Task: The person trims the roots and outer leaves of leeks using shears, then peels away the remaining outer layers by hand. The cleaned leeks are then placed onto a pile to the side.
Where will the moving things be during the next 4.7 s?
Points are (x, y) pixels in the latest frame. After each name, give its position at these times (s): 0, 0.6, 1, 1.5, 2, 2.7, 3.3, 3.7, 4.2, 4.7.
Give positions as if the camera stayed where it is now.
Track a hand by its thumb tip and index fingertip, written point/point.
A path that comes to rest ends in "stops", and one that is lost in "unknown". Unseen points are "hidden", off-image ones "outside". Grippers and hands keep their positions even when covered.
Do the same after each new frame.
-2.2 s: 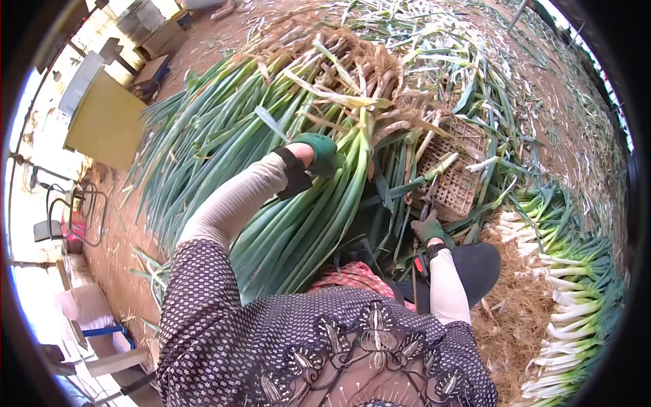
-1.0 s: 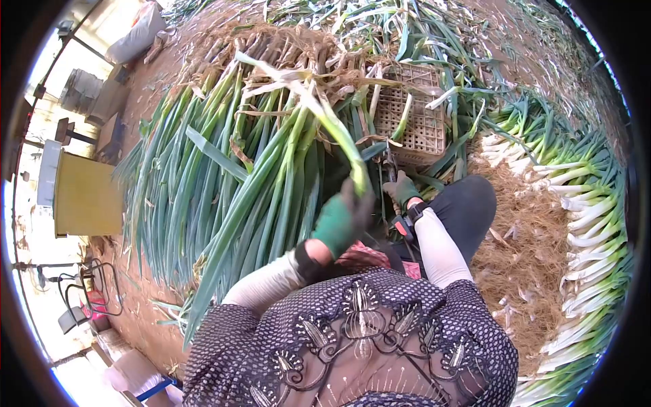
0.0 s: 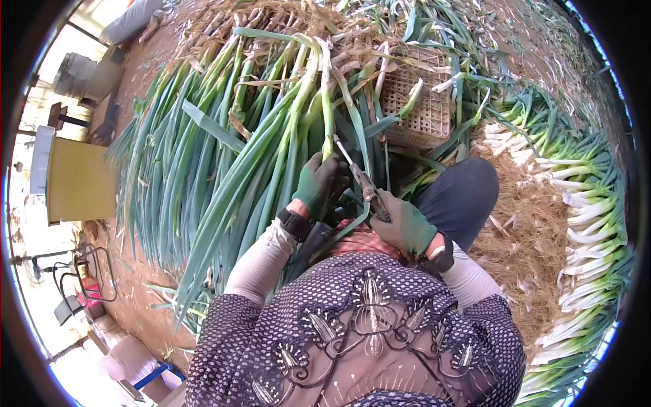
metal trimming tool with hose: (364, 183) (360, 179) (348, 109) (355, 90) (431, 93) (391, 140) (388, 150) (400, 117) (390, 139) (383, 161)
slender leek: (328, 148) (313, 144) (327, 166) (408, 186) (427, 171) (438, 161) stops
leek with curved white stem: hidden hidden hidden hidden (324, 96) (341, 110) (369, 128) stops
thin leek with white stem: hidden hidden hidden hidden (352, 88) (352, 88) (352, 88) (352, 88) (335, 103) (361, 131)
left hand: (337, 157)/(340, 158) (324, 145)/(339, 147) (333, 157)/(343, 158) (371, 198)/(371, 188) (317, 120)/(309, 111) (342, 131)/(327, 122) (355, 152)/(341, 141) (359, 158)/(344, 149) (325, 123)/(309, 112) (355, 153)/(338, 144)
right hand: (375, 219)/(377, 196) (373, 213)/(375, 192) (355, 139)/(364, 129) (351, 105)/(350, 108) (421, 110)/(426, 108) (383, 152)/(385, 153) (387, 178)/(391, 172) (394, 130)/(396, 135) (388, 158)/(392, 160) (386, 186)/(385, 175)

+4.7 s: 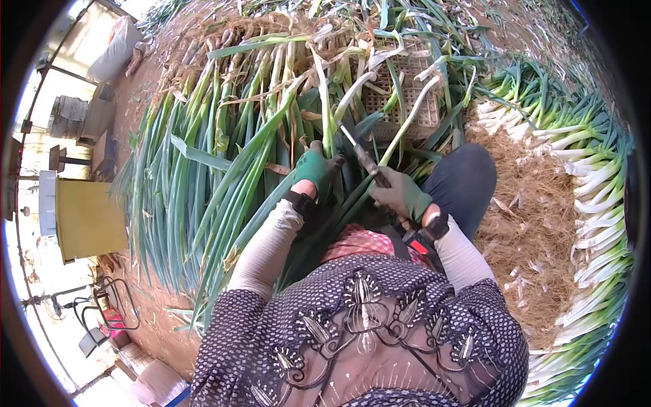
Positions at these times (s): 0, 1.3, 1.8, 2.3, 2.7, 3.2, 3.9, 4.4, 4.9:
metal trimming tool with hose: (367, 163) (352, 102) (383, 123) (377, 159) (381, 124) (385, 144) (385, 125) (386, 133) (385, 141)
leek with curved white stem: (331, 132) (331, 132) (331, 132) (336, 132) (334, 146) (330, 143) (335, 127) (356, 132) (354, 133)
thin leek with white stem: (329, 140) (340, 172) (372, 152) (374, 146) stops
left hand: (340, 158)/(323, 152) (333, 193)/(321, 186) (304, 140)/(293, 138) (328, 149)/(319, 152) (342, 180)/(345, 174) (342, 178)/(344, 173) (350, 153)/(342, 147) (350, 148)/(344, 141) (308, 133)/(296, 125)
right hand: (374, 187)/(372, 176) (342, 114)/(346, 110) (378, 139)/(380, 140) (375, 181)/(377, 179) (374, 142)/(377, 145) (382, 164)/(386, 169) (382, 144)/(389, 145) (381, 151)/(386, 151) (381, 161)/(385, 160)

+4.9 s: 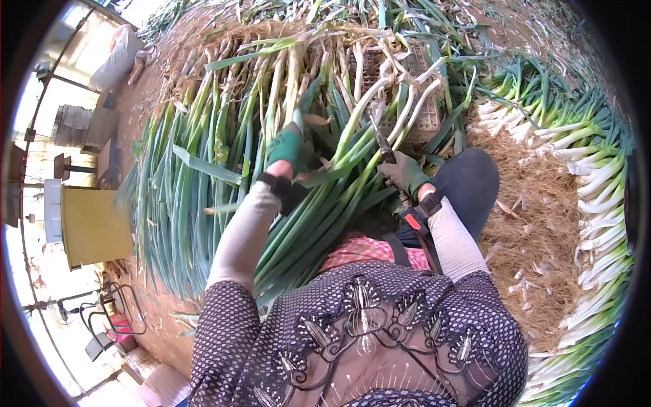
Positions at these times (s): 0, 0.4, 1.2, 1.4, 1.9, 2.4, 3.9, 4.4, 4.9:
metal trimming tool with hose: (384, 148) (380, 147) (379, 149) (381, 149) (385, 145) (363, 166) (360, 166) (386, 144) (381, 143)
thick leek: (291, 107) (291, 107) (343, 141) (344, 135) (314, 106) (323, 112) (317, 117) (336, 129) (343, 137)
leek with long pale stem: hidden (277, 116) (282, 135) (291, 129) (289, 128) stops
left hand: (307, 142)/(295, 134) (294, 126)/(279, 116) (283, 150)/(275, 135) (319, 149)/(311, 134) (306, 133)/(295, 131) (311, 135)/(309, 144) (305, 136)/(308, 141) (324, 146)/(328, 150) (324, 143)/(322, 141)
right hand: (380, 168)/(385, 166) (376, 168)/(382, 166) (376, 168)/(381, 167) (377, 167)/(383, 166) (376, 159)/(379, 160) (361, 188)/(366, 186) (360, 186)/(366, 185) (381, 166)/(386, 165) (379, 163)/(388, 159)

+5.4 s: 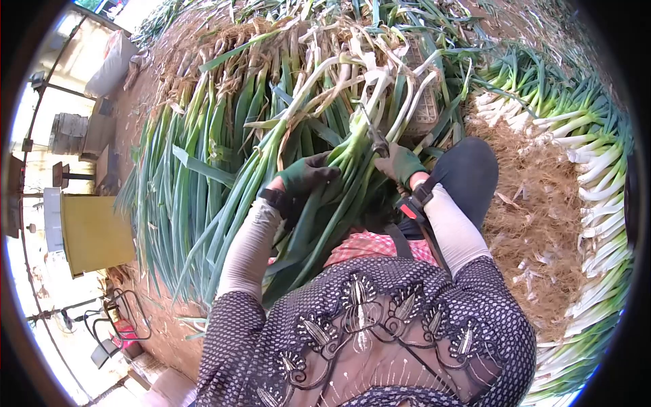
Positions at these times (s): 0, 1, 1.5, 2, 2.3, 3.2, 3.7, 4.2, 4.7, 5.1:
metal trimming tool with hose: (377, 140) (371, 154) (364, 145) (366, 103) (368, 126) (387, 140) (391, 148) (371, 170) (380, 124) (375, 110)
thick leek: (355, 140) (357, 126) stops
leek with long pale stem: (287, 119) (318, 124) (326, 126) (330, 131) (329, 133) (320, 134) stops
leek with yellowish outer leaf: hidden (278, 133) (278, 133) (278, 133) (278, 133) (288, 130) (313, 143) (328, 138) (356, 152) (353, 152)
left hand: (332, 172)/(338, 154) (314, 133)/(309, 133) (321, 136)/(316, 139) (325, 143)/(320, 146) (325, 144)/(322, 147) (290, 147)/(279, 135) (319, 163)/(309, 157) (333, 152)/(326, 156) (355, 171)/(347, 169) (354, 172)/(346, 171)
right hand: (376, 158)/(387, 154) (369, 178)/(372, 174) (363, 162)/(370, 168) (360, 117)/(369, 126) (368, 143)/(377, 152) (386, 162)/(392, 166) (386, 168)/(391, 174) (371, 193)/(375, 192) (374, 141)/(381, 148) (372, 124)/(379, 133)

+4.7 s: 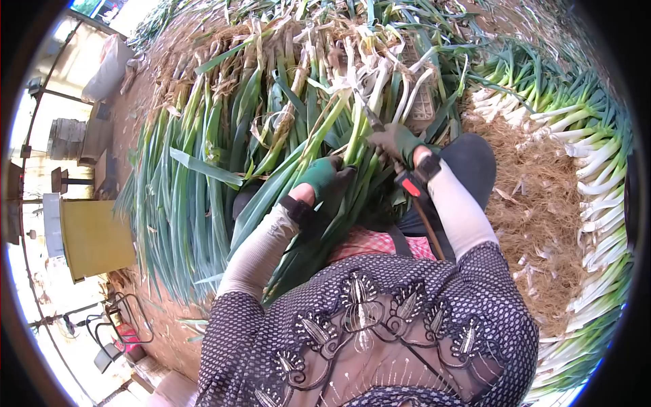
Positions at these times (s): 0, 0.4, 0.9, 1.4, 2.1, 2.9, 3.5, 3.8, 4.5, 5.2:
metal trimming tool with hose: (375, 122) (371, 108) (379, 125) (385, 133) (375, 150) (376, 158) (361, 143) (367, 176) (350, 158) (335, 101)
leek with yellowish outer leaf: (352, 151) (350, 151) (324, 120) (324, 120) (324, 120) hidden hidden hidden hidden hidden
leek with dry brown skin: (275, 151) (275, 151) (276, 139) (245, 131) (115, 112) (326, 122) (330, 139) (320, 142) (316, 148) (322, 159)
left hand: (352, 169)/(344, 168) (351, 171)/(343, 169) (296, 143)/(287, 136) (251, 140)/(243, 139) (119, 39)/(123, 21) (339, 151)/(319, 131) (327, 169)/(322, 157) (323, 160)/(315, 162) (320, 164)/(315, 170) (325, 175)/(318, 177)
right hand: (371, 139)/(377, 146) (368, 122)/(375, 131) (377, 143)/(385, 150) (382, 151)/(389, 153) (378, 178)/(392, 147) (377, 179)/(378, 176) (363, 166)/(364, 162) (373, 203)/(371, 192) (359, 182)/(359, 172) (339, 117)/(348, 120)

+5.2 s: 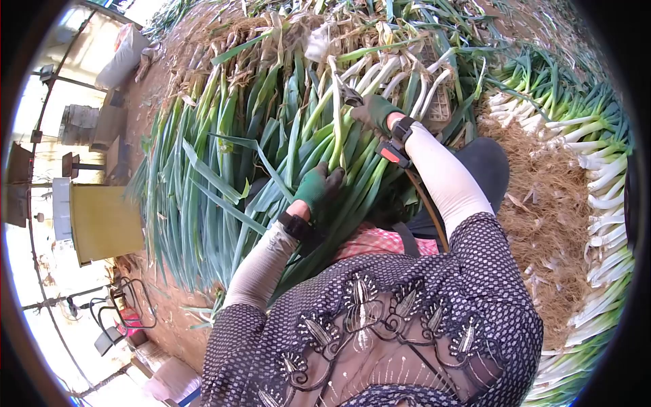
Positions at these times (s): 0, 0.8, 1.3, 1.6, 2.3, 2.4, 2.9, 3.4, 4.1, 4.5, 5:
metal trimming tool with hose: (352, 98) (417, 118) stops
thick leek: (354, 112) (354, 112) (344, 113) (351, 113) (367, 103) (374, 103) (310, 110) (271, 98) (263, 104) (310, 131) (294, 139)
leek with dry brown skin: (337, 155) (334, 128) (274, 92) (312, 113) (138, 119) (124, 136) (281, 96) (272, 94) (265, 97) (307, 125) (293, 134)
loose outer leek leaves: hidden hidden hidden hidden hidden hidden hidden (298, 172) (367, 28) (455, 18) (518, 25)
left hand: (339, 171)/(331, 173) (339, 139)/(320, 128) (286, 101)/(277, 99) (322, 121)/(322, 120) (132, 97)/(140, 95) (124, 108)/(131, 110) (309, 81)/(307, 75) (297, 60)/(293, 57) (297, 96)/(306, 82) (327, 140)/(333, 116) (311, 139)/(316, 122)
right hand: (355, 114)/(364, 117) (365, 104)/(367, 105) (335, 100)/(338, 105) (344, 101)/(338, 103) (378, 77)/(371, 78) (380, 82)/(372, 83) (302, 104)/(295, 99) (309, 194)/(322, 197) (330, 70)/(312, 71) outside (528, 1)/outside

